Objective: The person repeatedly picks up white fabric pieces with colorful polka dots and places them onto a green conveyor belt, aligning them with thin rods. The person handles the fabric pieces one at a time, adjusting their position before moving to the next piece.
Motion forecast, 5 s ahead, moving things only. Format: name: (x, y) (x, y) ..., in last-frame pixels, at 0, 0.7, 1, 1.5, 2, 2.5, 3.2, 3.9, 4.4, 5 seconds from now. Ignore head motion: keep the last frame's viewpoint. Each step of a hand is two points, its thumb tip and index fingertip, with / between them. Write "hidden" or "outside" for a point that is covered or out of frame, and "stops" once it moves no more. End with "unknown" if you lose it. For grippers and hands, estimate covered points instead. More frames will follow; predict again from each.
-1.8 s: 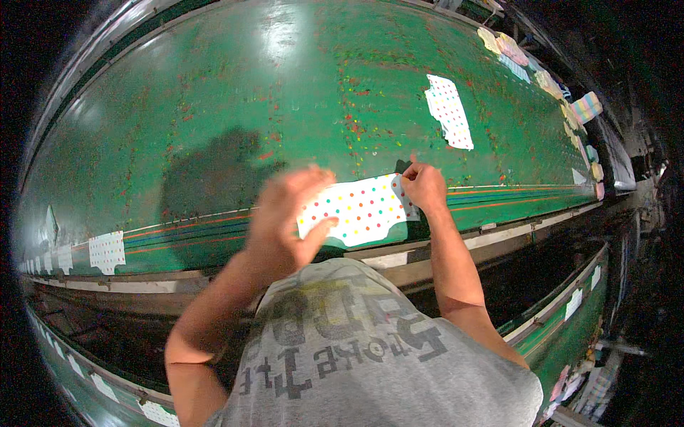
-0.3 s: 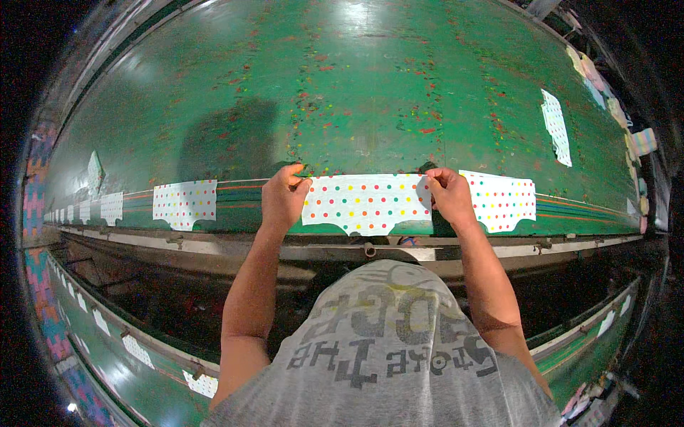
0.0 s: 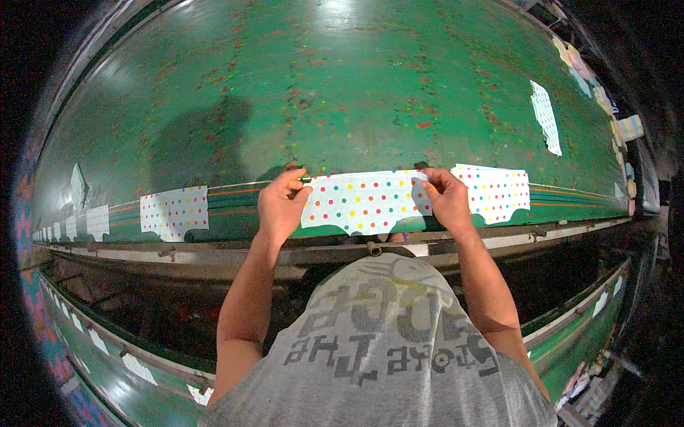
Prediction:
right hand: (425, 184)/(426, 174) (430, 190)/(432, 185) (431, 188)/(434, 183) (414, 215)/(414, 211) (422, 196)/(425, 189) (425, 192)/(429, 186) (420, 198)/(423, 192) (424, 193)/(427, 190) (425, 188)/(428, 184) (429, 188)/(431, 184)

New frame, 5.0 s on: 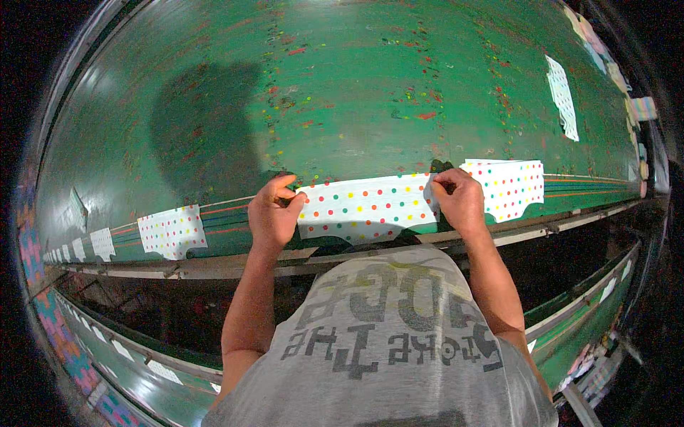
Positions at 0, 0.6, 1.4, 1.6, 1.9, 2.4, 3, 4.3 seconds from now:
left hand: (301, 196)/(291, 179) (306, 199)/(296, 180) (346, 215)/(352, 194) (392, 223)/(404, 198) (404, 226)/(413, 195) (379, 233)/(375, 204) (460, 239)/(465, 220) (496, 207)/(501, 194)
right hand: (435, 184)/(437, 180) (435, 184)/(438, 179) (433, 182)/(436, 177) (432, 181)/(435, 176) (431, 182)/(433, 177) (436, 183)/(437, 172) (526, 188)/(528, 175) (531, 169)/(532, 163)

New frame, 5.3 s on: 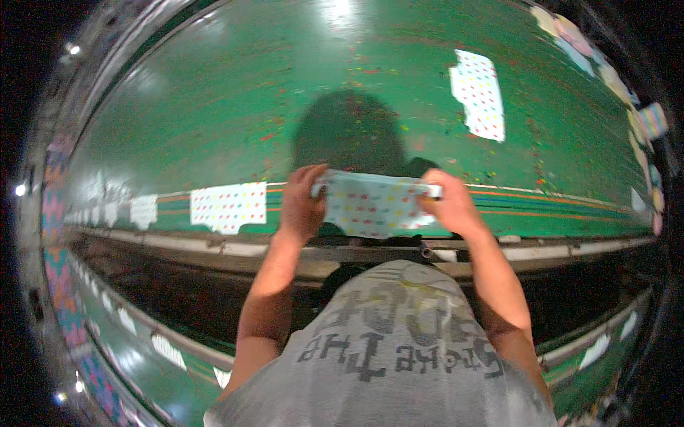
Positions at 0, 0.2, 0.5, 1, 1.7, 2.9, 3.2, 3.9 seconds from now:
white polka-dot fabric piece: (229, 206) (229, 206) (229, 206) (229, 206) (242, 205) (506, 129) (512, 70) (482, 96)
stack of polka-dot fabric pieces: (376, 204) (425, 202) (445, 198) (455, 198) (459, 201) (443, 199) stops
left hand: (322, 190)/(325, 166) (359, 207)/(363, 181) (336, 223)/(334, 201) (199, 212)/(193, 208) (215, 197)/(213, 200) (367, 212)/(365, 200) (324, 253)/(320, 241) (422, 225)/(421, 200)
right hand: (419, 200)/(422, 193) (473, 195)/(473, 179) (501, 192)/(501, 179) (494, 182)/(498, 170) (383, 198)/(388, 182) (507, 113)/(505, 104) (513, 59)/(513, 56) (492, 186)/(500, 186)

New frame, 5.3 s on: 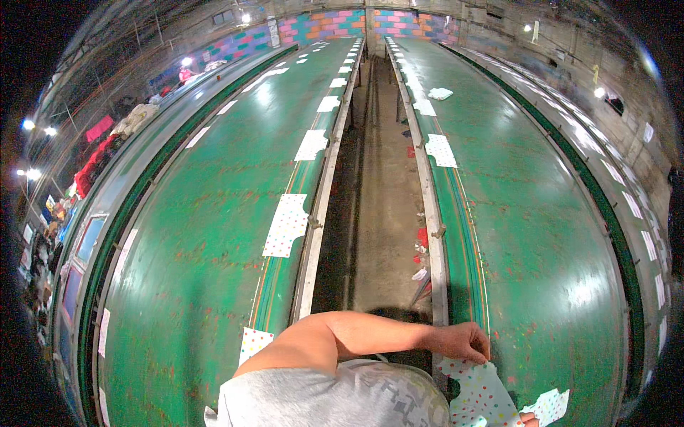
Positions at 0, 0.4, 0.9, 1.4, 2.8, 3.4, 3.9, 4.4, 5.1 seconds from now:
white polka-dot fabric piece: (483, 396) (477, 409) (463, 383) (464, 322) (453, 248) (457, 243) (459, 239) (461, 236) (457, 233)
left hand: (480, 368)/(482, 365) (461, 365)/(461, 363) (462, 339)/(466, 337) (466, 279)/(469, 279) (452, 207)/(456, 206) (464, 209)/(465, 208) (464, 210)/(469, 207) (457, 211)/(462, 209) (458, 199)/(464, 199)
right hand: outside outside outside/(478, 426) (462, 377)/(467, 377) (454, 294)/(457, 295) (476, 279)/(476, 283) (473, 278)/(477, 279) (467, 272)/(470, 271) (463, 276)/(466, 277)

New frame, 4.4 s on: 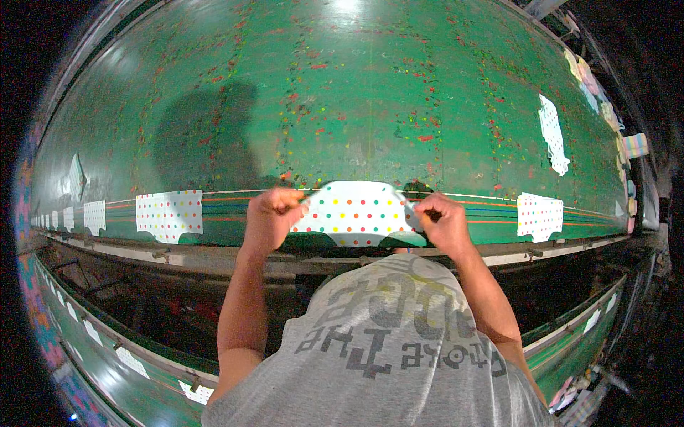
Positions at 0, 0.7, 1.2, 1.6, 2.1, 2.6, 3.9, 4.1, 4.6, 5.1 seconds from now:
white polka-dot fabric piece: (356, 212) (360, 225) (358, 242) (356, 217) (367, 215) (365, 214) (355, 213) (360, 211) (362, 210) (367, 209)
left hand: (302, 208)/(297, 198) (286, 209)/(281, 194) (283, 226)/(281, 206) (288, 196)/(283, 185) (310, 220)/(307, 207) (302, 192)/(296, 180) (302, 186)/(295, 175) stops
right hand: (419, 214)/(420, 210) (430, 227)/(433, 222) (435, 238)/(439, 237) (425, 207)/(425, 203) (421, 201)/(425, 196) (431, 199)/(434, 194) (416, 237)/(418, 233) (423, 214)/(427, 211) (422, 217)/(425, 215) (427, 199)/(430, 194)

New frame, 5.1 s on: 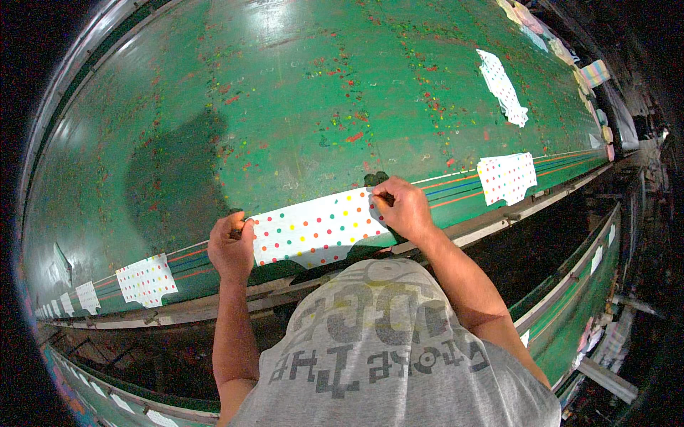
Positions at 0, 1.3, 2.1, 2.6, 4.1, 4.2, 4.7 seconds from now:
left hand: (247, 224)/(240, 214) (246, 224)/(239, 215) (273, 258)/(268, 250) (261, 230)/(254, 220) (246, 223)/(234, 205) (249, 223)/(240, 203) (326, 243)/(324, 218)

